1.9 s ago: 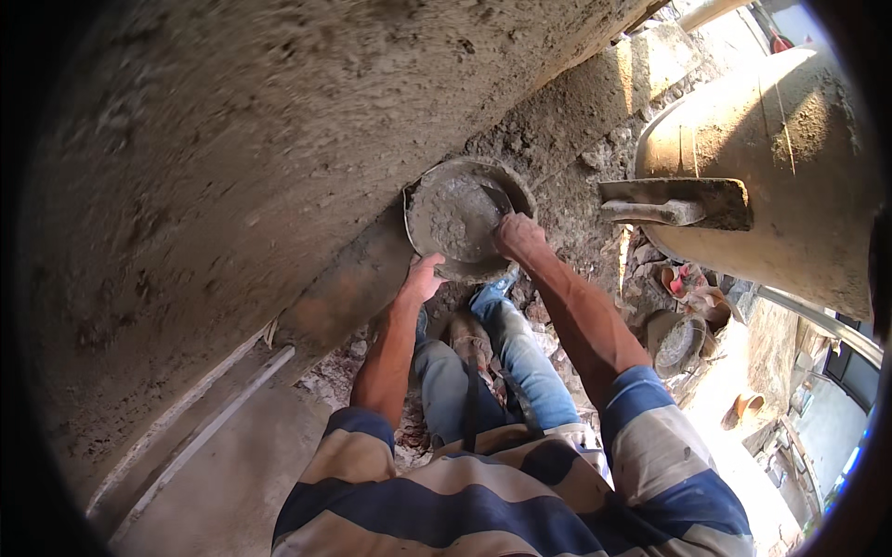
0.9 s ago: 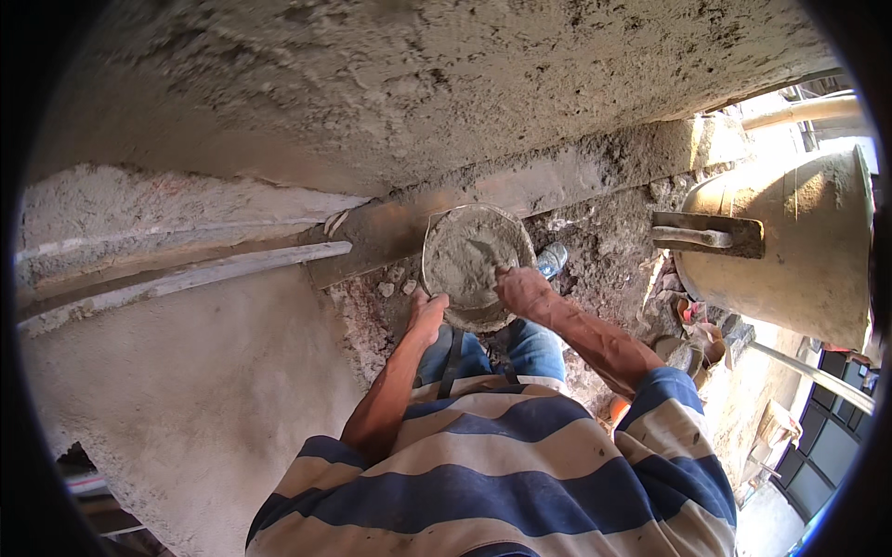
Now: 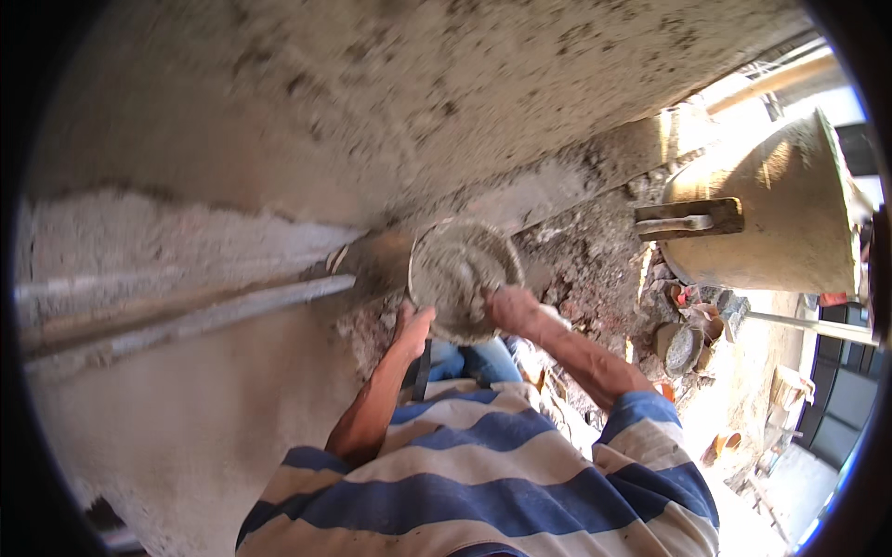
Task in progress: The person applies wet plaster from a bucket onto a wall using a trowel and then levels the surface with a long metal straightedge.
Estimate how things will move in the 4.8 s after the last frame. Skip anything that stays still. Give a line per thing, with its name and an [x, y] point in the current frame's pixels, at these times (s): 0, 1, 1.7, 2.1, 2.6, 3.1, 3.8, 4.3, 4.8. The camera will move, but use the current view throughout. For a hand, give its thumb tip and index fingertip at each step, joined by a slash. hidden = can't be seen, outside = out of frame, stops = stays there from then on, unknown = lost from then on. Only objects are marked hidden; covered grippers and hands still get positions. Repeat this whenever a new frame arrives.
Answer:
round bucket of wet plaster: [464, 277] [520, 270] [474, 257] [437, 279] [421, 295] [450, 301] [438, 290] [375, 323] [404, 331]
steel trowel with wooden handle: [478, 278] [540, 293] [634, 289] [731, 395] [481, 270] [469, 322] [734, 407] [530, 128] [426, 323]
left hand: [431, 313]/[425, 300] [483, 301]/[484, 283] [436, 282]/[435, 254] [405, 310]/[399, 278] [396, 327]/[388, 304] [410, 333]/[411, 316] [400, 328]/[393, 298] [353, 364]/[345, 335] [374, 362]/[367, 339]
right hand: [496, 303]/[500, 305] [550, 307]/[551, 309] [609, 331]/[607, 325] [719, 349]/[715, 371] [500, 317]/[509, 305] [481, 360]/[485, 363] [702, 405]/[705, 398] [487, 192]/[500, 190] [438, 360]/[441, 354]

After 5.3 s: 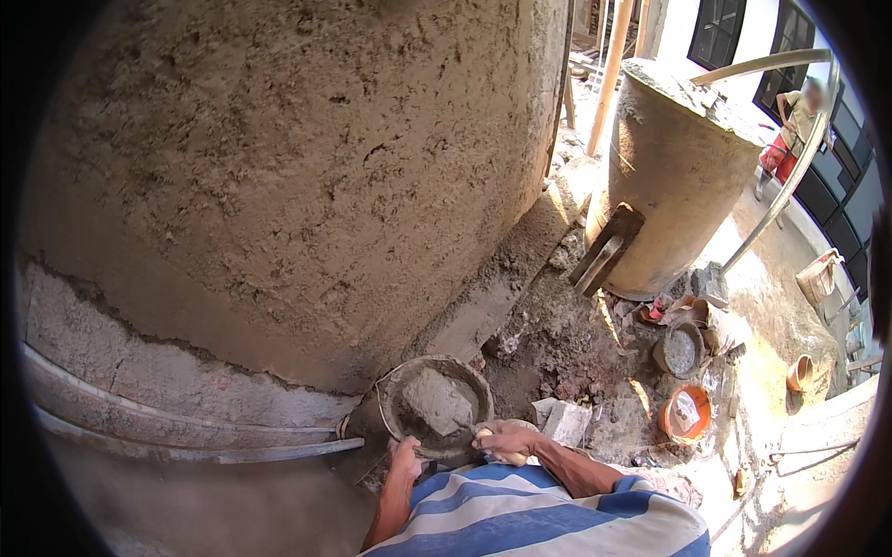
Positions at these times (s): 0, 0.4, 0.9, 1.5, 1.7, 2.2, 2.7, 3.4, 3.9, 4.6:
round bucket of wet plaster: [433, 407] [435, 394] [417, 440] [414, 445] [414, 434] [410, 408] [405, 430] [410, 447] [406, 427] [392, 438]
steel trowel with wooden handle: [450, 414] [704, 299] [433, 211] [435, 442] [435, 435] [631, 315] [642, 177] [431, 445] [461, 381] [545, 99]
left hand: [416, 442]/[405, 426] [418, 429]/[408, 413] [404, 466]/[389, 454] [402, 473]/[395, 463] [400, 470]/[395, 458] [390, 442]/[378, 424] [398, 465]/[382, 454] [398, 475]/[390, 466] [393, 457]/[382, 443] [384, 471]/[379, 462]
right hand: [476, 443]/[480, 443] [672, 330]/[675, 329] [435, 266]/[438, 259] [458, 457]/[464, 458] [465, 464]/[471, 464] [605, 372]/[607, 365] [613, 221]/[615, 228] [455, 463]/[461, 461] [478, 429]/[477, 423] [554, 168]/[556, 170]

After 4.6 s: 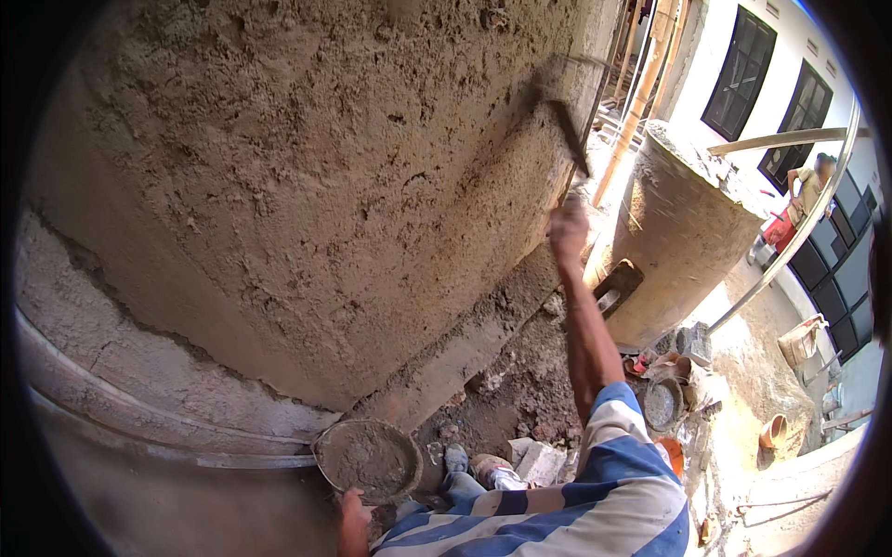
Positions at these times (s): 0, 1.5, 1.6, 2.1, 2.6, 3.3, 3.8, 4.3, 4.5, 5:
round bucket of wet plaster: [368, 461] [391, 435] [381, 442] [367, 470] [382, 470] [402, 435] [359, 483] [379, 477] [381, 463] [402, 420]
steel trowel with wooden handle: [574, 153] [759, 357] [780, 381] [376, 445] [394, 483] [686, 371] [397, 333] [395, 479] [396, 477] [676, 310]
left hand: [357, 493]/[351, 483] [372, 467]/[360, 453] [368, 474]/[355, 458] [360, 503]/[352, 494] [362, 498]/[351, 480] [378, 468]/[369, 452] [348, 516]/[334, 496] [360, 508]/[344, 491] [363, 493]/[351, 476] [382, 455]/[367, 439]
right hand: [572, 221]/[573, 223] [714, 363]/[718, 362] [742, 362]/[744, 373] [415, 472]/[419, 460] [422, 510]/[424, 508] [652, 407]/[654, 402] [407, 386]/[414, 382] [408, 503]/[413, 507] [424, 501]/[429, 502] [645, 348]/[645, 343]

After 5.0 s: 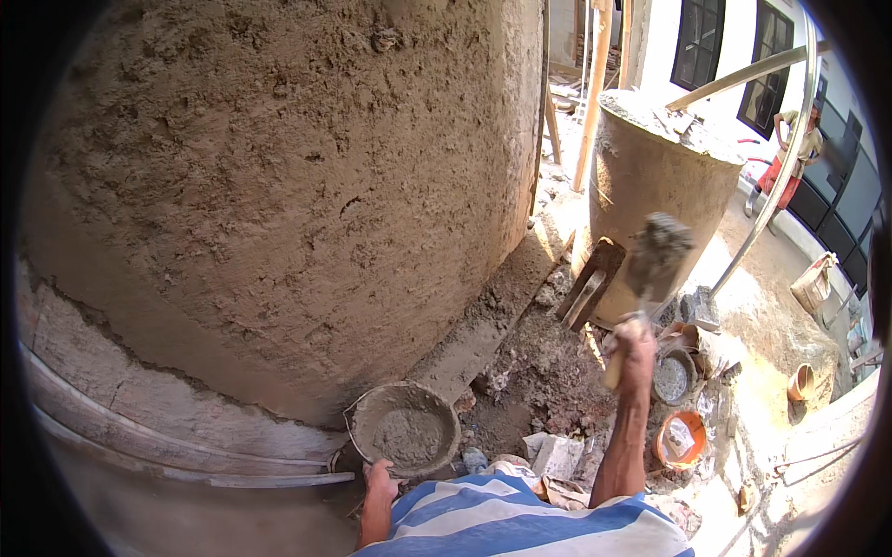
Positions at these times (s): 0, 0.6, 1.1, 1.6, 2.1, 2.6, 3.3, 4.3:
round bucket of wet plaster: [404, 429] [398, 474] [385, 479] [382, 475] [392, 477] [411, 502] [422, 481] [392, 476]
steel trowel with wooden handle: [651, 283] [544, 223] [501, 180] outside [834, 339] [447, 490] [440, 496] [451, 421]
left hand: [387, 463]/[374, 451] [391, 504]/[384, 499] [379, 507]/[385, 506] [381, 496]/[383, 495] [386, 506]/[388, 500] [398, 525]/[389, 518] [412, 515]/[398, 503] [374, 502]/[368, 492]
right hand: [621, 329]/[623, 323] [546, 260]/[548, 258] [493, 181]/[484, 185] outside [737, 199]/[743, 193] [468, 508]/[470, 501] [462, 500]/[461, 500] [458, 463]/[466, 455]

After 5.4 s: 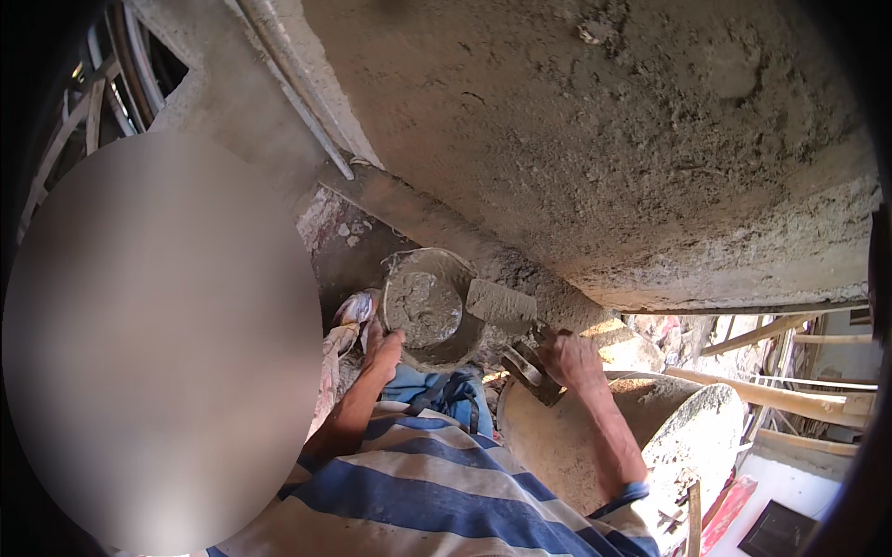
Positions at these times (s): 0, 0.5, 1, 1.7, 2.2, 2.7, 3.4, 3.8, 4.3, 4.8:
round bucket of wet plaster: [432, 308] [416, 347] [367, 369] [337, 458] [365, 349] [303, 384] [316, 484] [345, 391] [335, 350] [279, 403]
steel trowel with wooden handle: [517, 313] [434, 366] [394, 362] [527, 141] [398, 331] [339, 379] [375, 243] [367, 271] [374, 365] [281, 402]
left hand: [399, 332]/[390, 310] [398, 384]/[381, 366] [357, 416]/[349, 399] [342, 490]/[334, 481] [356, 388]/[336, 372] [305, 425]/[292, 406] [319, 514]/[316, 506] [344, 433]/[333, 421] [330, 395]/[305, 372] [283, 447]/[274, 430]
right hand: [545, 345]/[552, 338] [457, 389]/[458, 373] [429, 393]/[430, 368] [548, 202]/[551, 197] [428, 342]/[428, 337] [375, 395]/[372, 380] [385, 297]/[387, 301] [427, 262]/[424, 249] [394, 380]/[399, 359] [314, 417]/[315, 403]

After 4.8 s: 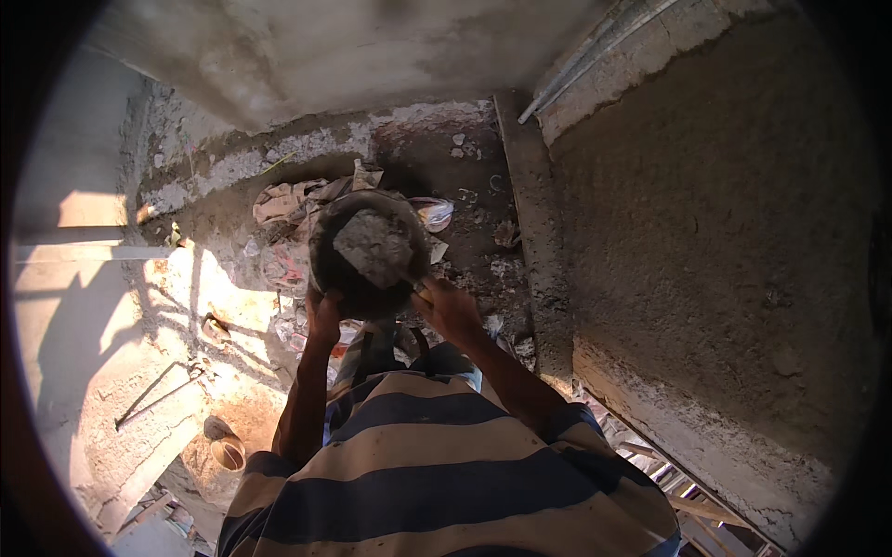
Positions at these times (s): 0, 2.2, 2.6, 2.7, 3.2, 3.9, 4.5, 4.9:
round bucket of wet plaster: [369, 253] [305, 276] [337, 304] [407, 271] [534, 251] [382, 224] [308, 305] [475, 252]
steel trowel with wooden handle: [389, 260] [340, 318] [804, 232] [717, 237] [528, 268] [400, 227] [728, 287] [619, 299]
left hand: [336, 295]/[333, 270] [293, 309]/[287, 291] [319, 339]/[311, 321] [379, 303]/[373, 280] [495, 277]/[503, 226] [347, 271]/[345, 243] [288, 337]/[292, 338] [437, 275]/[430, 243]
right hand: [416, 301]/[426, 290] [403, 328]/[396, 320] [770, 254]/[767, 249] [712, 294]/[710, 285] [539, 303]/[542, 299] [430, 269]/[437, 257] [718, 296]/[713, 292] [632, 342]/[637, 323]

